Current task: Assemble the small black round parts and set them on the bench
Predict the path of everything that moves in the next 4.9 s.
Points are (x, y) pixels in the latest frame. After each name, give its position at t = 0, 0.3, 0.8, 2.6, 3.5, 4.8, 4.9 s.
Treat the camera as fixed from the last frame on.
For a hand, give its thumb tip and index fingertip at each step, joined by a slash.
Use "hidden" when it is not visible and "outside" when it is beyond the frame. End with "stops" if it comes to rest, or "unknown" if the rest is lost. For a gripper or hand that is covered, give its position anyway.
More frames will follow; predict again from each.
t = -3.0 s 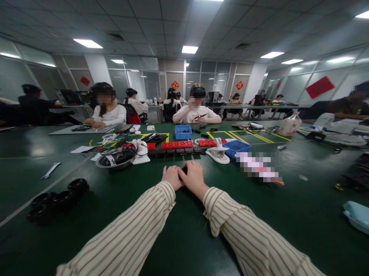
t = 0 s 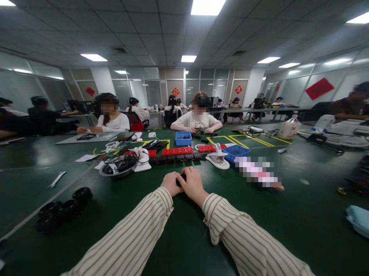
small black round part: (181, 180) (180, 182) (181, 182) (181, 188) stops
left hand: (183, 187)/(181, 179) (182, 189)/(182, 181) (183, 190)/(181, 181) (185, 197)/(185, 182) stops
right hand: (179, 175)/(182, 174) (183, 178)/(180, 177) (180, 179)/(182, 177) (181, 187)/(178, 182) (179, 184)/(180, 180) (181, 188)/(178, 186) (181, 187)/(179, 181)

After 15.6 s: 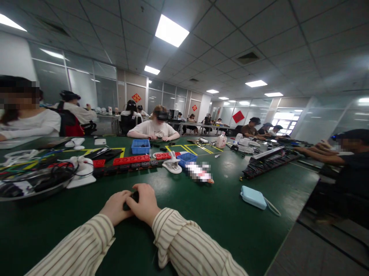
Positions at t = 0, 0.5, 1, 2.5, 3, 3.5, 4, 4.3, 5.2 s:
right hand: (129, 198)/(133, 190) (130, 198)/(131, 195) (129, 197)/(133, 194) (130, 197)/(133, 193) (128, 197)/(133, 189) (132, 198)/(128, 198) (128, 198)/(133, 195) (131, 200)/(128, 200) (130, 199)/(129, 194)

